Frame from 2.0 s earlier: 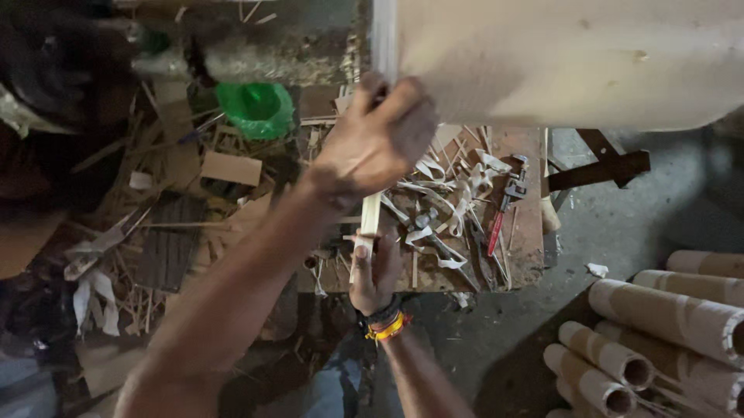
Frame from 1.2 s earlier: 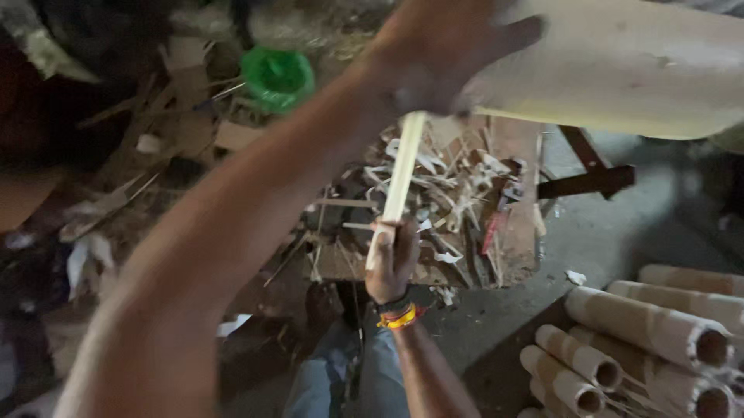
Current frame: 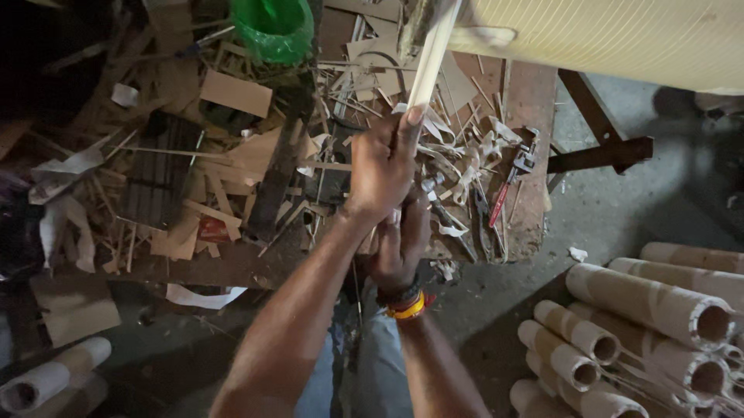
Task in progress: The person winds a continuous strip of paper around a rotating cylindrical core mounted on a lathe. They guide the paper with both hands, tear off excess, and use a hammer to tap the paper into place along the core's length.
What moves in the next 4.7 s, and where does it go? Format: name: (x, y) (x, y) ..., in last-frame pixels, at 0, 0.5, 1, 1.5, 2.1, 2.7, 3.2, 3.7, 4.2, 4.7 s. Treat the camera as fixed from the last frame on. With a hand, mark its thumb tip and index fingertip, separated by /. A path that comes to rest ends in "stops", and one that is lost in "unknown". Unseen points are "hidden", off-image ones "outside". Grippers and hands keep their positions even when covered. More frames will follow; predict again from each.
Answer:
roll of white paper tape: (380, 230) (392, 193) (403, 165) (410, 140) (414, 96) (410, 111) (402, 114) (403, 114) (411, 114) (422, 111)
ball-peen hammer: (448, 218) (448, 218) (448, 218) (448, 218) (448, 218) (448, 218) (448, 218) (448, 218) (459, 214) (579, 144)
left hand: (416, 113)/(413, 146) (430, 69)/(426, 103) (411, 209)/(387, 166) (417, 156)/(396, 118) (421, 122)/(400, 89) (426, 106)/(398, 91) (421, 110)/(393, 100) (423, 107)/(393, 96) (424, 109)/(398, 93) (429, 115)/(407, 84)
right hand: (393, 216)/(392, 196) (407, 171)/(405, 156) (414, 138)/(407, 138) (418, 102)/(409, 104) (413, 71)/(418, 82) (464, 203)/(476, 196) (437, 226)/(445, 225) (519, 191)/(524, 180) (447, 205)/(449, 211) (571, 199)/(531, 184)

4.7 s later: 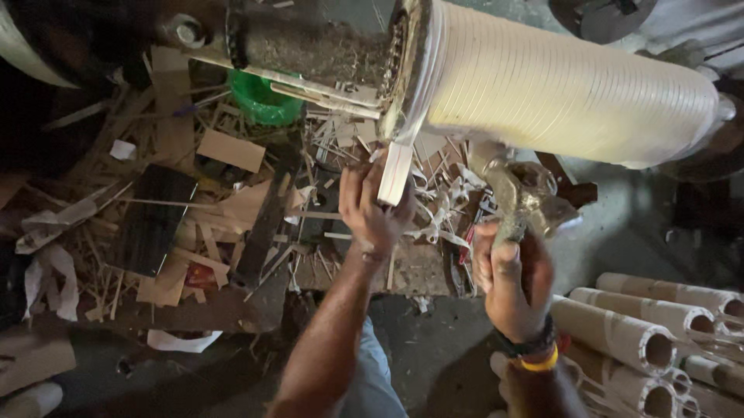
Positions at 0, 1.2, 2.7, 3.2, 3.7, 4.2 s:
roll of white paper tape: (395, 174) (410, 175) (426, 161) (423, 165) (426, 164) (420, 171)
ball-peen hammer: (516, 218) (514, 148) (529, 137) (564, 101) (672, 189) (537, 124)
left hand: (401, 177)/(383, 154) (417, 170)/(397, 149) (432, 174)/(407, 144) (426, 174)/(406, 139) (430, 175)/(403, 144) (424, 177)/(400, 156)
right hand: (514, 259)/(485, 241) (503, 177)/(489, 198) (535, 181)/(513, 190) (525, 147)/(517, 165) (569, 176)/(550, 174) (476, 153)/(484, 143)

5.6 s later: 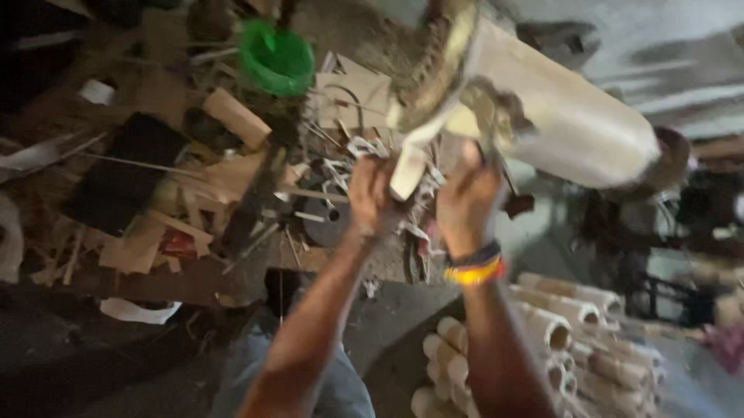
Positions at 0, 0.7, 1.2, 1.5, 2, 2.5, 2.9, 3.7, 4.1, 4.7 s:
roll of white paper tape: (408, 172) (417, 174) (424, 174) (434, 162) (441, 164) (447, 173) (454, 163) (474, 166) (486, 174) (479, 175)
ball-peen hammer: (488, 137) (547, 112) (528, 106) (544, 96) (554, 99) (538, 121) (615, 156) (645, 166) (558, 150) (653, 143)
left hand: (411, 177)/(397, 154) (410, 185)/(397, 155) (423, 185)/(409, 159) (428, 171)/(407, 144) (434, 179)/(426, 148) (445, 184)/(432, 153) (450, 188)/(443, 147) (470, 183)/(464, 154) (478, 189)/(476, 151) (468, 185)/(468, 156)
right hand: (496, 160)/(490, 165) (528, 159)/(511, 173) (516, 148)/(505, 156) (511, 139)/(506, 144) (532, 132)/(521, 145) (551, 153)/(537, 165) (534, 152)/(523, 150) (555, 162)/(550, 167) (564, 193)/(556, 184) (634, 172)/(614, 166)

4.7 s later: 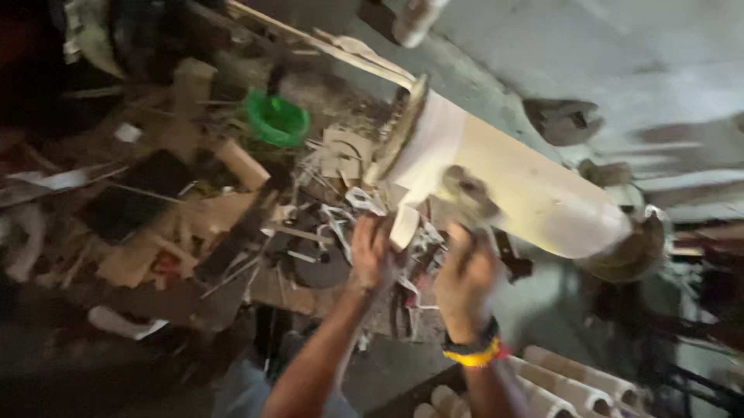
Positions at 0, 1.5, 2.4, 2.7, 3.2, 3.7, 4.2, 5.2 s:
roll of white paper tape: (405, 226) (409, 224) (360, 253) (348, 271) (371, 292) (366, 297) (373, 304) (438, 321)
ball-peen hammer: (470, 211) (426, 278) hidden hidden hidden hidden hidden hidden
left hand: (401, 233)/(393, 211) (412, 230)/(399, 211) (364, 250)/(345, 245) (400, 180)/(387, 205) (424, 166)/(405, 176) (403, 173)/(385, 183) (395, 181)/(385, 192) (451, 186)/(447, 197)
right hand: (453, 227)/(456, 224) (415, 282)/(417, 287) (382, 241)/(368, 229) (373, 252)/(356, 244) (397, 262)/(378, 260) (384, 272)/(365, 268) (387, 279)/(372, 272) (449, 302)/(434, 298)

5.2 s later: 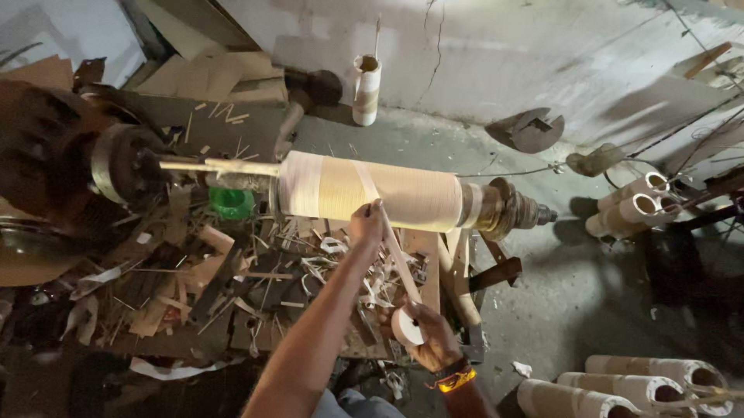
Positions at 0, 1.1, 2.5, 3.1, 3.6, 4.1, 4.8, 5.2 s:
roll of white paper tape: (408, 326) (440, 324) (447, 318) (435, 313) (435, 320) (438, 321) (431, 316) (433, 312)
ball-peen hammer: hidden hidden hidden hidden hidden (384, 279) (343, 300) (317, 310)
left hand: (381, 195)/(386, 207) (434, 211)/(433, 217) (454, 219)/(454, 229) (453, 224)/(446, 239) (448, 243)/(444, 250) (384, 281)/(382, 266) (356, 299)/(344, 295) (335, 311)/(328, 300)
right hand: (412, 303)/(399, 304) (448, 299)/(435, 301) (455, 298)/(438, 295) (446, 298)/(434, 292) (446, 300)/(433, 289) (453, 307)/(441, 302) (443, 304)/(431, 301) (434, 311)/(421, 302)

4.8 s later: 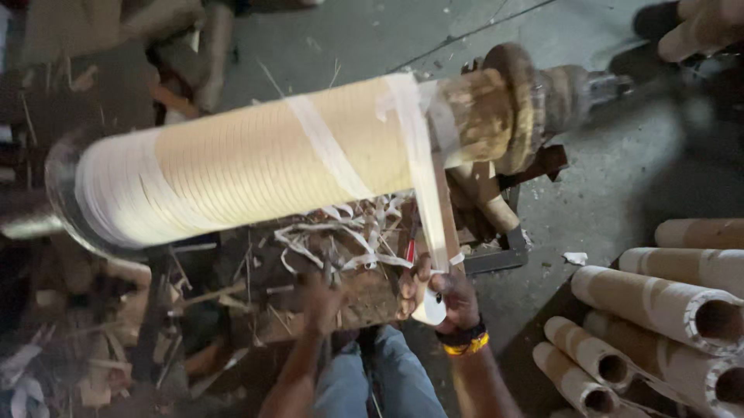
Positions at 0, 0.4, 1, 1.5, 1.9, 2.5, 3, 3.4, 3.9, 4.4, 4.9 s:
roll of white paper tape: (429, 304) (430, 298) (426, 307) (414, 299) (418, 293) (401, 271) (403, 264) (403, 266) (400, 260) stops
ball-peen hammer: (329, 272) (298, 296) (316, 217) (382, 139) (382, 151) (384, 149) (369, 122) (369, 107) (344, 94) (367, 121) (324, 100)
left hand: (344, 267)/(330, 263) (320, 292)/(310, 278) (320, 241)/(322, 216) (391, 162)/(383, 151) (386, 175)/(373, 171) (382, 156)/(366, 157) (373, 122)/(369, 120) (383, 127)/(364, 115) (387, 120)/(374, 125) (370, 137)/(352, 156) (370, 137)/(354, 146)
right hand: (443, 282)/(426, 278) (431, 297)/(411, 286) (432, 286)/(415, 282) (418, 271)/(403, 266) (420, 267)/(402, 261) (403, 237)/(383, 235) (407, 240)/(383, 232) (407, 243)/(393, 235) (406, 235)/(388, 234) (406, 229)/(381, 227) (403, 223)/(383, 222)

